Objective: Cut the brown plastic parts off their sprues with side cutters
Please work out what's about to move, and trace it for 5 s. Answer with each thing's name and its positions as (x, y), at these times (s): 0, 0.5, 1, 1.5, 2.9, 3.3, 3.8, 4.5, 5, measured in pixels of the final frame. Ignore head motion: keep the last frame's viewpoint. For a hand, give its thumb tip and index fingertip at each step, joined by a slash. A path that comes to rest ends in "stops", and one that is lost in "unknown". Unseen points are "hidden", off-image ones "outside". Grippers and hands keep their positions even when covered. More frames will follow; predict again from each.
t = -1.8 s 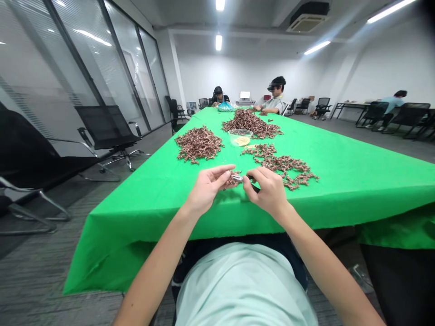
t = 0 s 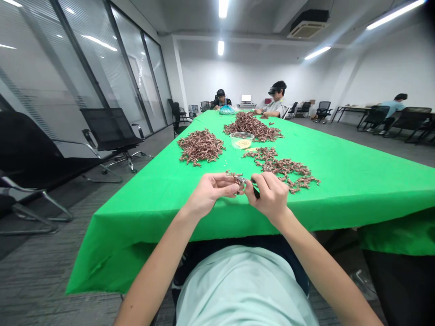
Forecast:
side cutters with black handles: (249, 183) (250, 182) (249, 184) (261, 177) (261, 173) (260, 173) (249, 179) (247, 182) (248, 183)
brown plastic sprue piece: (239, 183) (238, 182) (240, 184) (229, 168) hidden hidden hidden hidden hidden
brown plastic sprue piece: hidden hidden hidden hidden (233, 173) (219, 165) (233, 173) (236, 176) (236, 177)
left hand: (241, 189)/(242, 182) (239, 186)/(240, 179) (241, 188)/(242, 180) (235, 173)/(232, 168) (239, 167)/(240, 172) (222, 162)/(225, 160) (240, 180)/(236, 171) (240, 181)/(237, 175) (240, 182)/(237, 175)
right hand: (248, 182)/(251, 183) (251, 181)/(252, 181) (248, 182)/(251, 183) (264, 174)/(260, 180) (263, 170)/(260, 179) (262, 169)/(260, 179) (251, 174)/(250, 189) (248, 177)/(249, 193) (248, 177)/(253, 194)

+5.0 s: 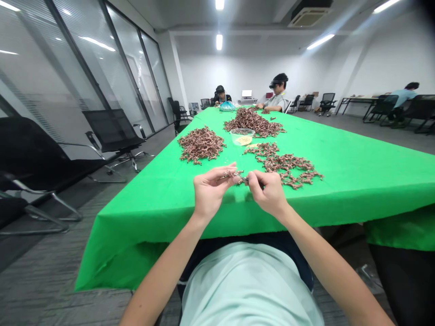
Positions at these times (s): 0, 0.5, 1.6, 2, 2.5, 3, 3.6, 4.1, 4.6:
side cutters with black handles: (248, 180) (249, 180) (248, 179) (249, 180) (248, 181) (250, 179) (255, 171) stops
brown plastic sprue piece: (236, 175) (238, 177) (238, 176) (202, 150) (192, 151) hidden hidden hidden hidden
brown plastic sprue piece: hidden hidden hidden hidden hidden hidden (225, 174) (223, 170) (226, 159)
left hand: (240, 179)/(237, 173) (241, 181)/(240, 176) (240, 180)/(241, 176) (207, 154)/(202, 152) (199, 151)/(191, 147) unknown
right hand: (249, 174)/(254, 191) (250, 176)/(252, 190) (249, 177)/(256, 190) (248, 175)/(254, 189) (247, 177)/(255, 191) (250, 173)/(253, 188) (258, 165)/(255, 182) stops

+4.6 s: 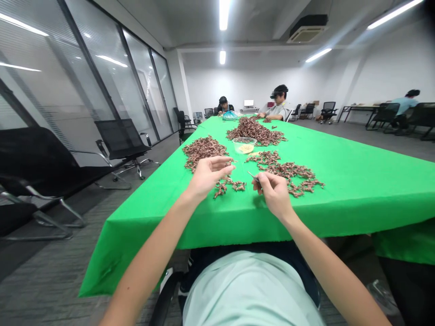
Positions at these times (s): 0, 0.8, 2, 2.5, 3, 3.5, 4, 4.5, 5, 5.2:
side cutters with black handles: (257, 179) (255, 181) (251, 185) (250, 188) stops
brown plastic sprue piece: (229, 168) (226, 180) (235, 184) (236, 186) (236, 186) (237, 185) (238, 186) (237, 184) (233, 180) (234, 181)
left hand: (237, 169)/(234, 160) (233, 180)/(227, 171) (240, 193)/(234, 174) (242, 196)/(236, 177) (246, 193)/(231, 178) (245, 194)/(229, 180) (246, 196)/(229, 182) (241, 192)/(229, 179) (237, 185)/(228, 177) (238, 187)/(230, 178)
right hand: (259, 174)/(257, 190) (257, 175)/(256, 191) (253, 183)/(250, 188) (252, 186)/(248, 190) (251, 186)/(247, 193) (252, 187)/(248, 195) (252, 187)/(249, 196) (253, 185)/(249, 194) (250, 185)/(249, 187) (248, 186)/(249, 187)

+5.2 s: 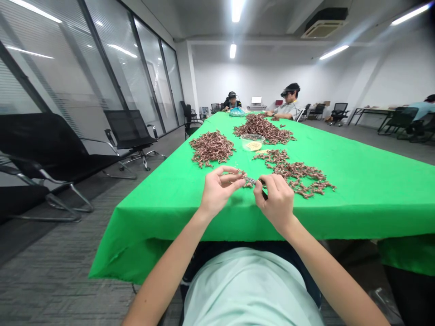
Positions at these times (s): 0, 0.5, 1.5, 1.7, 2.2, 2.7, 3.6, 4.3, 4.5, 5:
left hand: (248, 182)/(239, 173) (250, 185)/(241, 175) (247, 181)/(251, 181) (248, 183)/(250, 182) (247, 187)/(248, 182) (252, 187)/(248, 176) (252, 189)/(247, 179) (252, 189)/(248, 180) stops
right hand: (257, 182)/(257, 183) (256, 184)/(258, 184) (260, 186)/(260, 185) (260, 185)/(260, 185) (258, 186)/(259, 186) (261, 183)/(260, 185) (262, 183)/(259, 185) (261, 183)/(259, 186) (261, 184)/(259, 186) (267, 180)/(262, 186)

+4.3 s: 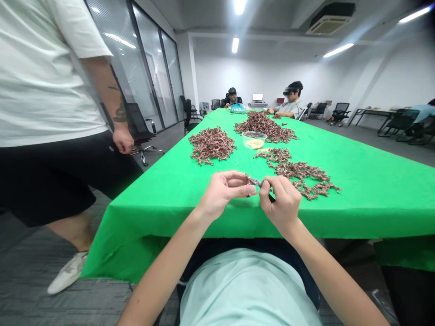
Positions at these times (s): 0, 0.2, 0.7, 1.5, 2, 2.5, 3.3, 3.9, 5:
brown plastic sprue piece: (251, 182) (250, 182) (250, 181) (251, 180) (247, 179) (248, 181) (239, 181) (239, 181) (243, 180)
left hand: (255, 190)/(250, 180) (256, 192)/(249, 180) (258, 192)/(249, 178) (258, 191)/(251, 178) (254, 186)/(249, 173) (257, 190)/(252, 176) (243, 178)/(247, 171) (243, 177)/(248, 171) (246, 175)/(251, 169)

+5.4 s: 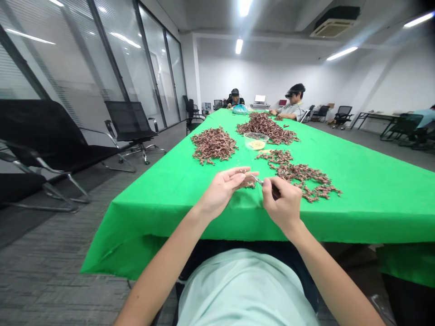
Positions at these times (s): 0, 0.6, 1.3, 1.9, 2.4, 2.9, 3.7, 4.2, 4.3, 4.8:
brown plastic sprue piece: (248, 178) (247, 182) (253, 182) (253, 184) (253, 185) (253, 186) (253, 187) (251, 184) stops
left hand: (248, 175)/(254, 170) (248, 175)/(251, 171) (256, 189)/(258, 174) (256, 189)/(258, 176) (256, 189)/(258, 178) (256, 189)/(258, 181) (256, 195)/(259, 180) (256, 195)/(260, 178) (256, 195)/(261, 178) (255, 193)/(256, 176)
right hand: (265, 182)/(264, 191) (264, 181)/(262, 186) (263, 185)/(267, 184) (261, 187)/(268, 184) (262, 188)/(268, 185) (261, 189)/(267, 186) (265, 188)/(266, 188) (267, 184)/(266, 189) stops

